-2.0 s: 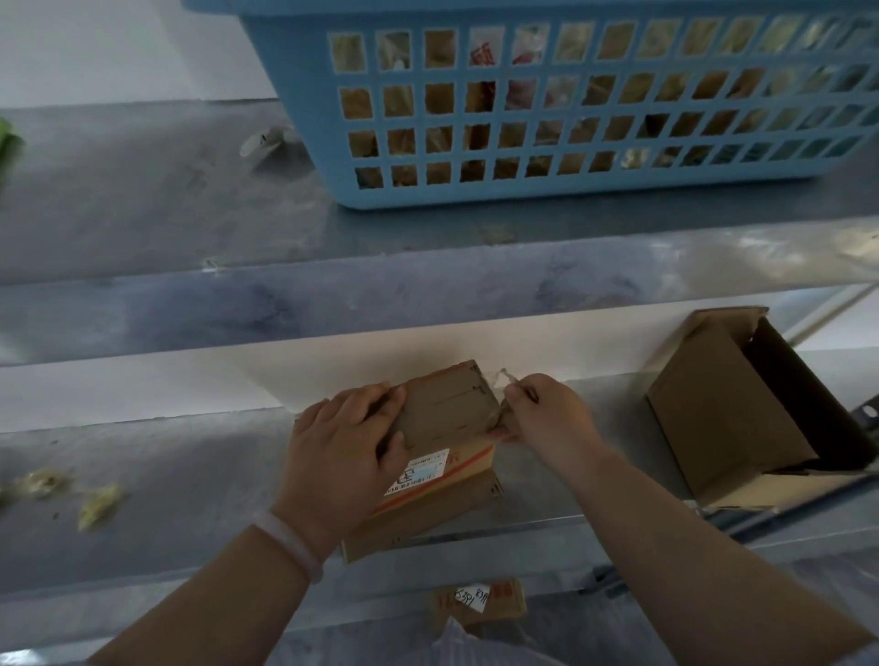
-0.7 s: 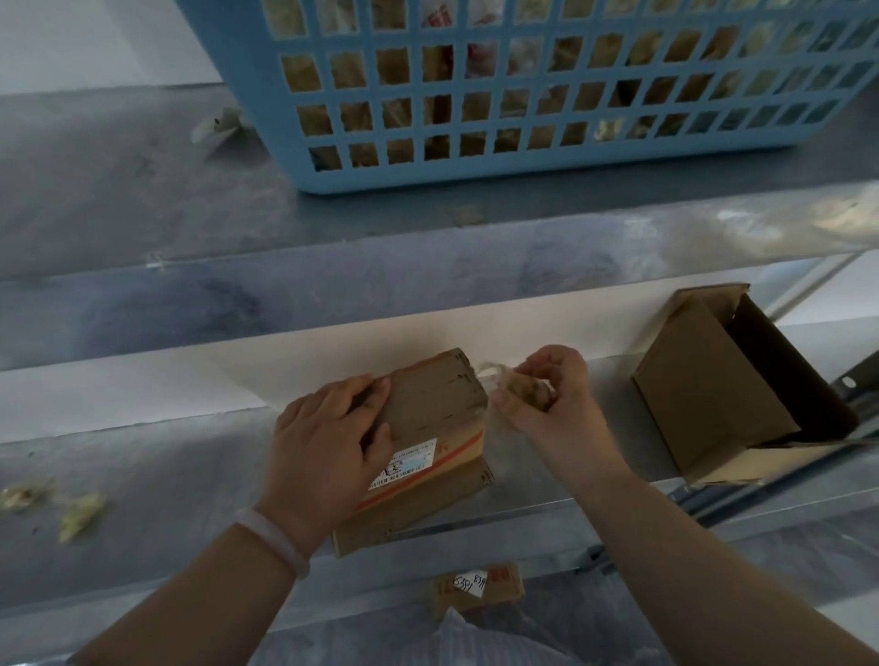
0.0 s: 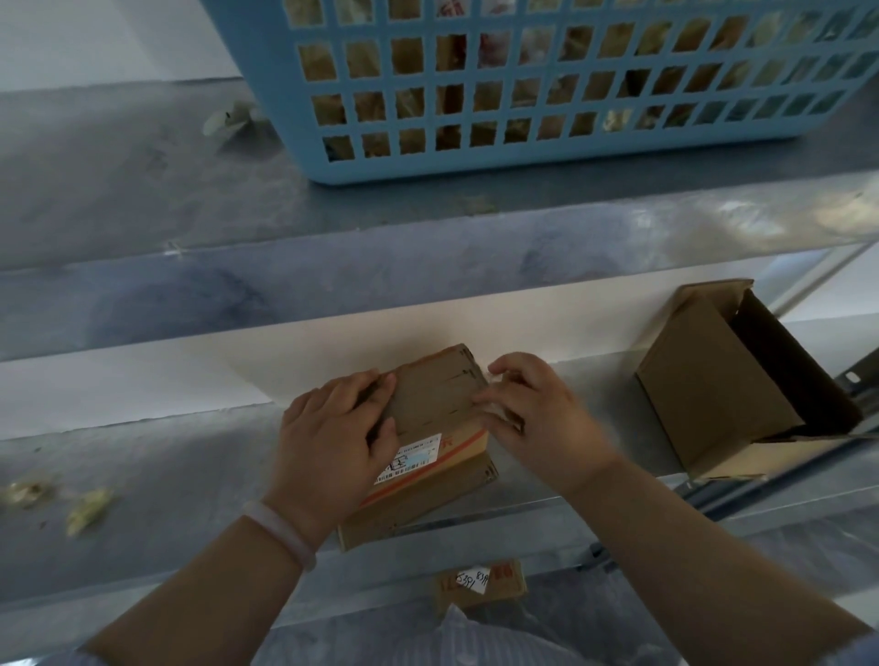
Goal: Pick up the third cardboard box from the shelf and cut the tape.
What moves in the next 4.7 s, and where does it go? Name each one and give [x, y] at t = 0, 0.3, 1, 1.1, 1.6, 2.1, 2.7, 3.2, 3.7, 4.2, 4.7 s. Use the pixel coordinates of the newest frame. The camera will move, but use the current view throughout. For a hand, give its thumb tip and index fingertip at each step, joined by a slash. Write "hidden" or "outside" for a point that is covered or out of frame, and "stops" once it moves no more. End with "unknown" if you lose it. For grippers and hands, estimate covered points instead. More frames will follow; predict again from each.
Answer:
cardboard box with red stripe: [416, 442] [416, 442] [417, 447] [415, 451] [410, 449] [414, 447] [414, 453] [413, 455] [412, 455] [403, 457] [391, 458]
crumpled brownish tape wad: [505, 409] [505, 406] [530, 366] [524, 372] [496, 402] [503, 414] [527, 394] [544, 379] [542, 394] [534, 393] hidden
left hand: [389, 419]/[385, 384] [390, 419]/[386, 384] [386, 425]/[389, 389] [383, 428]/[389, 390] [395, 419]/[392, 388] [399, 423]/[395, 391] [400, 430]/[397, 397] [398, 430]/[396, 394] [400, 430]/[397, 388] [358, 424]/[335, 396] [272, 438]/[289, 429]
right hand: [478, 415]/[478, 396] [495, 422]/[498, 416] [543, 359]/[520, 328] [526, 357]/[490, 354] [487, 380]/[488, 389] [496, 381]/[489, 399] [549, 340]/[537, 338] [529, 385]/[541, 361] [551, 385]/[561, 377] [542, 376]/[544, 372] [487, 414]/[475, 399]

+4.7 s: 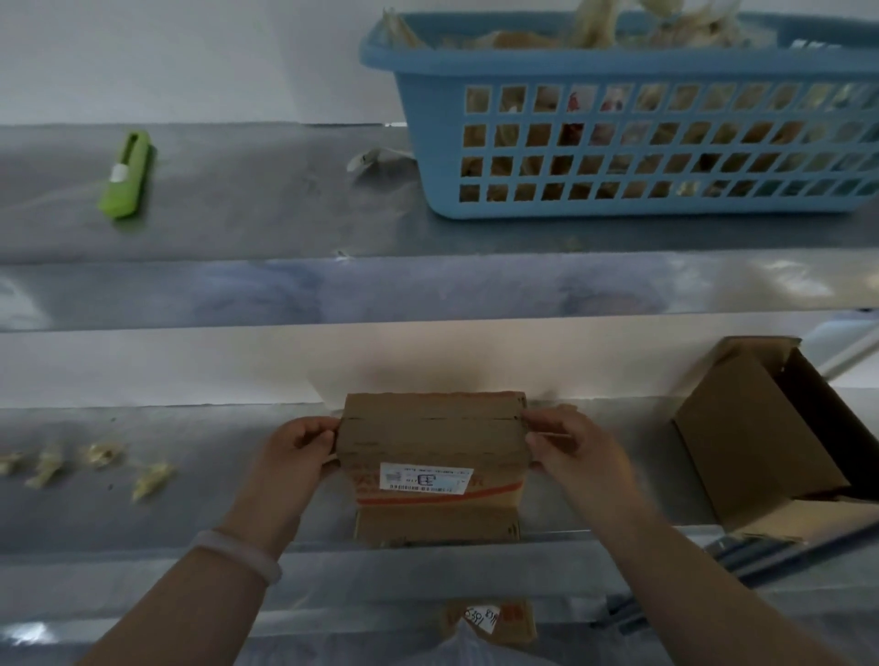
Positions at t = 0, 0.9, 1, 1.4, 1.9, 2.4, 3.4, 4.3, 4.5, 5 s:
cardboard box with red stripe: [434, 464] [427, 452] [428, 457] [429, 451] [420, 438] [425, 473] [395, 491] [287, 574] [101, 590] outside
left hand: [328, 432]/[345, 426] [373, 419]/[345, 389] [367, 420]/[346, 399] [393, 447]/[366, 401] [351, 432]/[341, 391] [314, 512]/[365, 461] [369, 513]/[351, 460] [200, 608]/[173, 629] [6, 641]/outside outside
right hand: [528, 435]/[519, 419] [503, 434]/[491, 392] [506, 438]/[497, 403] [500, 438]/[502, 384] [501, 415]/[521, 368] [488, 470]/[493, 456] [476, 507]/[496, 461] [394, 549]/[418, 548] [248, 545]/[277, 539] outside

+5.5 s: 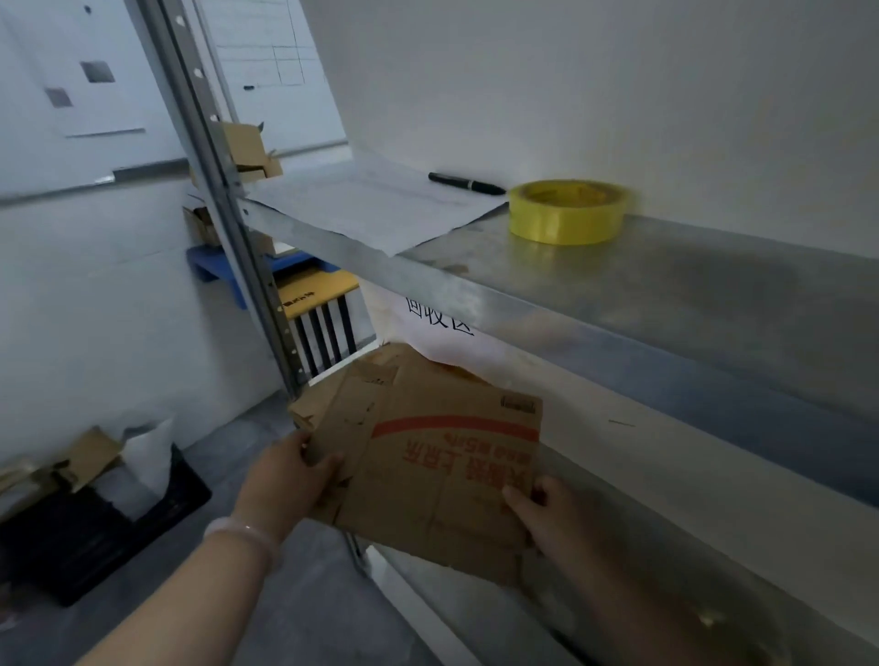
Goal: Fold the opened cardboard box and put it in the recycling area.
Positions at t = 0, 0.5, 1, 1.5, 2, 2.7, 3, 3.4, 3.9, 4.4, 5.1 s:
cardboard box with red stripe: [429, 463] [382, 399] [356, 375] [417, 416] hidden hidden hidden hidden hidden hidden hidden
left hand: [341, 451]/[319, 443] [334, 375]/[325, 369] [413, 382]/[430, 350] outside unknown
right hand: [502, 481]/[512, 496] [432, 427]/[437, 437] [460, 448]/[508, 437] outside unknown

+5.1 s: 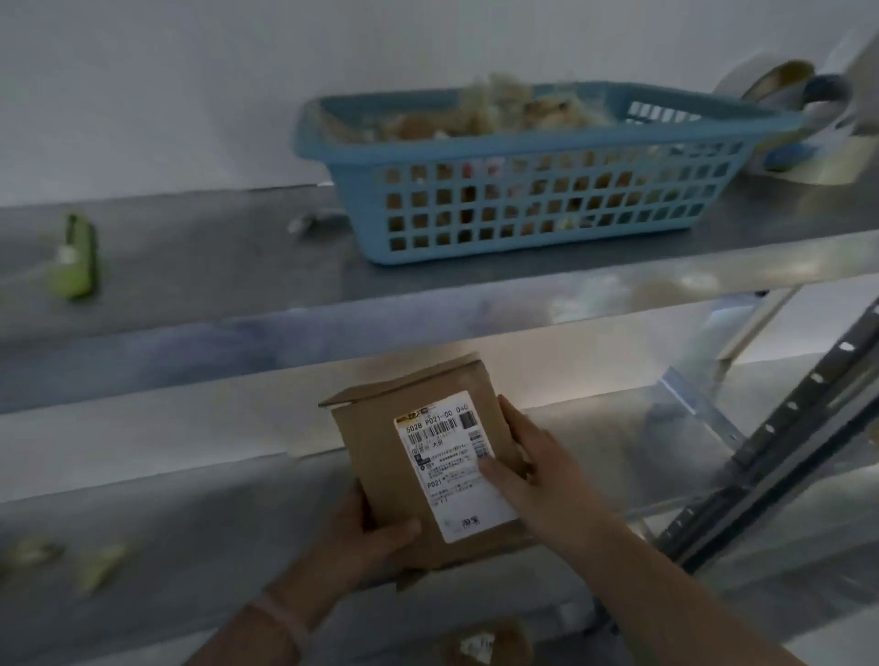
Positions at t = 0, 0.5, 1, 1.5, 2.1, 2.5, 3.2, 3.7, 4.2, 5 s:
plain cardboard box with white shipping label: [429, 467] [310, 486] [327, 494] [329, 494] [326, 493] [325, 493] [327, 492] [322, 500] [320, 503] [314, 513]
strip of clear tape: hidden hidden hidden [243, 491] [243, 491] [219, 519] [203, 471] [221, 473] [220, 474] [218, 492]
left hand: [417, 532]/[396, 476] [215, 523]/[215, 490] [220, 530]/[229, 514] [219, 535]/[224, 541] [219, 539]/[214, 540] [217, 531]/[218, 548] [224, 495]/[197, 461] [214, 477]/[210, 458] [212, 473]/[187, 442] [206, 497]/[206, 500]
right hand: [480, 456]/[488, 390] [289, 531]/[267, 482] [306, 544]/[278, 494] [305, 537]/[274, 488] [303, 534]/[278, 483] [304, 533]/[279, 483] [302, 532]/[278, 484] [299, 534]/[272, 495] [294, 538]/[277, 486] [242, 529]/[267, 480]

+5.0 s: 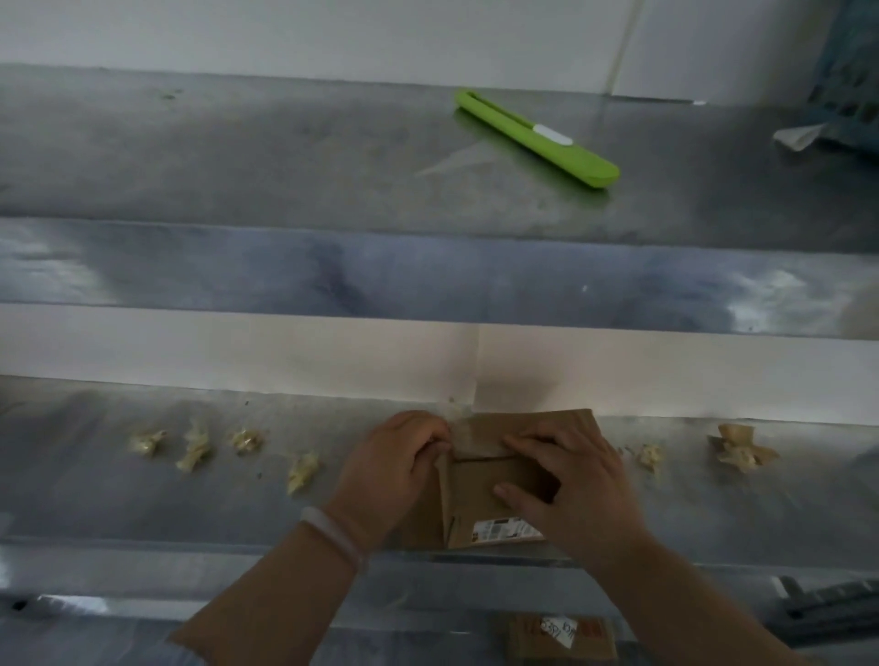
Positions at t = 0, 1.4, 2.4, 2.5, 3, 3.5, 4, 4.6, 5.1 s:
plain cardboard box with white shipping label: [519, 478] [515, 481] [521, 491] [522, 490] [523, 490] [520, 492] [526, 486] [539, 487] [541, 486]
strip of clear tape: [463, 437] [507, 392] [524, 457] [528, 455] [549, 456] [558, 453] [568, 450] [614, 438] [610, 446]
left hand: [447, 439]/[444, 441] [483, 384]/[486, 388] [517, 482]/[519, 443] [517, 480]/[519, 442] [516, 482]/[521, 437] [514, 479]/[522, 435] [542, 494]/[515, 454] [544, 476]/[530, 424] [555, 483]/[532, 434]
right hand: [499, 484]/[502, 436] [495, 502]/[514, 447] [556, 465]/[543, 456] [546, 465]/[537, 455] [550, 451]/[566, 452] [550, 444]/[545, 445] [568, 444]/[579, 447] [629, 463]/[645, 444] [599, 464]/[614, 476]

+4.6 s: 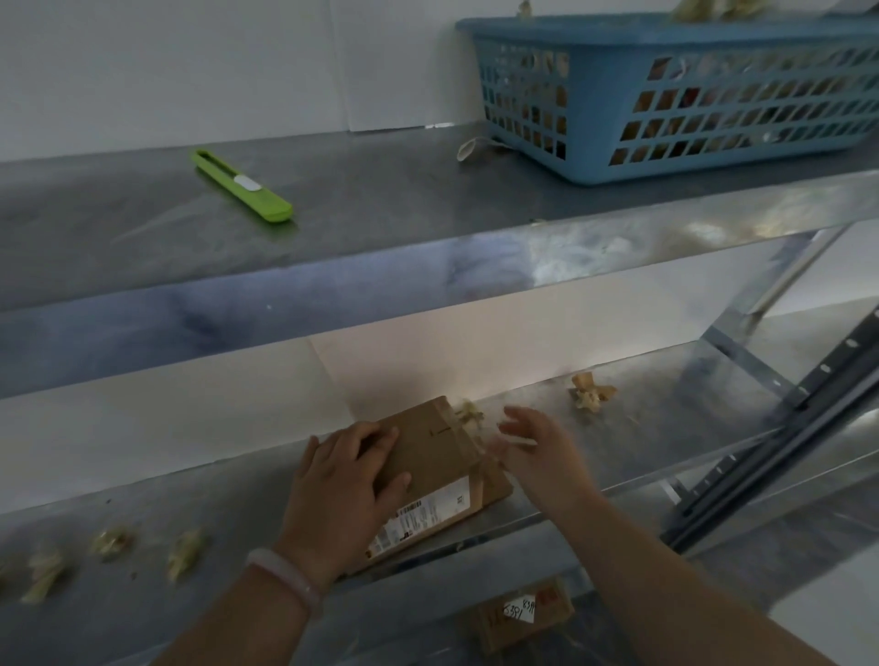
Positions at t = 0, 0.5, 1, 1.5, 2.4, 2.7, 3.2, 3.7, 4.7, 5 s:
strip of clear tape: [468, 415] [461, 423] [463, 423] [465, 426] [465, 417] [466, 420] [478, 391] [462, 418] [516, 400] hidden
left hand: [407, 469]/[394, 426] [416, 472]/[399, 434] [413, 473]/[395, 442] [415, 470]/[398, 435] [415, 478]/[400, 445] [413, 478]/[400, 446] [416, 482]/[420, 455] [415, 481]/[420, 451] [419, 480]/[415, 439] [393, 465]/[401, 427]
right hand: [482, 433]/[495, 412] [457, 441]/[471, 448] [467, 439]/[476, 446] [478, 444]/[491, 467] [479, 407]/[490, 405] [463, 419]/[465, 387] [486, 386]/[491, 385] [460, 423]/[462, 398] [513, 395]/[512, 377] [553, 398]/[534, 372]

